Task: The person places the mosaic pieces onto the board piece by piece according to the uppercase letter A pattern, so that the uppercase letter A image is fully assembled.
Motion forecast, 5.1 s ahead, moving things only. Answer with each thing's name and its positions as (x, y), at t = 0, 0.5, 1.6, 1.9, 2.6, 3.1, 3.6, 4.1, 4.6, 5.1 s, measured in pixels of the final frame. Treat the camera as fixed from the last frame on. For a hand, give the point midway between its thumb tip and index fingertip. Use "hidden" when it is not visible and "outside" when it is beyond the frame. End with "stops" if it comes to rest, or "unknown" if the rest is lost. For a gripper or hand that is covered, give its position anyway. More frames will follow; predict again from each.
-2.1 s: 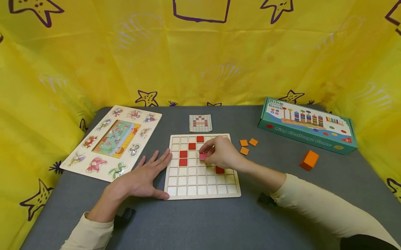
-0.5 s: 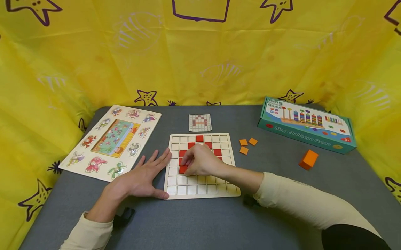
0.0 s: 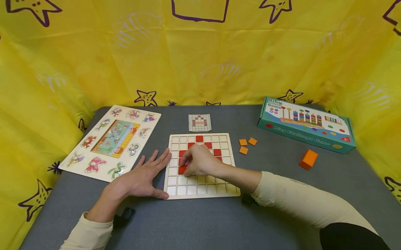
orange square mosaic tile: (243, 150) (243, 150) (243, 150) (243, 150) (243, 150) (243, 150) (243, 151) (242, 150) (235, 149) (225, 150)
right hand: (180, 173) (180, 173) (207, 159) (217, 155) (235, 151) (240, 152) (242, 152) (240, 151) (234, 150) (223, 152)

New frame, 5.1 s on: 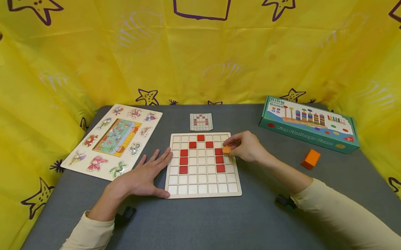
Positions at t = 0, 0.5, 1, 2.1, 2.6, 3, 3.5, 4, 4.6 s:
orange square mosaic tile: (227, 149) (211, 155) (199, 158) (193, 160) stops
right hand: (224, 152) (209, 157) (197, 161) (190, 163) (191, 162) (199, 157) (212, 151) (229, 144) (241, 141)

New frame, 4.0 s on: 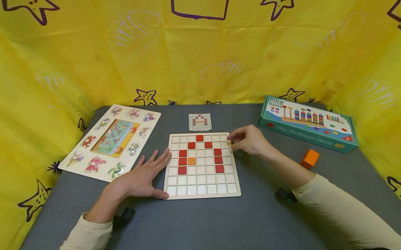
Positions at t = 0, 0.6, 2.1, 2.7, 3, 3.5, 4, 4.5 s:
orange square mosaic tile: (243, 142) (243, 142) (242, 142) (239, 142) (236, 144) (227, 147) (215, 153) (206, 158)
right hand: (228, 144) (240, 141) (241, 143) (238, 144) (234, 145) (224, 150) (213, 156) (205, 161)

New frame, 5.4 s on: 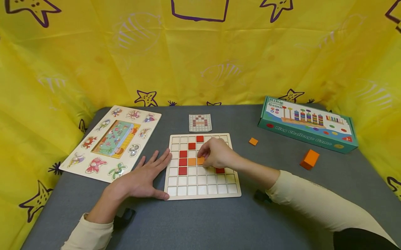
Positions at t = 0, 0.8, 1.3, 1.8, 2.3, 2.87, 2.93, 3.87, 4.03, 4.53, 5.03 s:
orange square mosaic tile: (253, 142) (253, 142) (253, 142) (253, 142) (253, 142) (253, 141) (253, 141) (249, 143) (246, 143) (236, 146) (224, 152)
right hand: (199, 164) (204, 159) (220, 152) (239, 145) (248, 141) (252, 143) (252, 143) (248, 144) (245, 144) (234, 148) (223, 154)

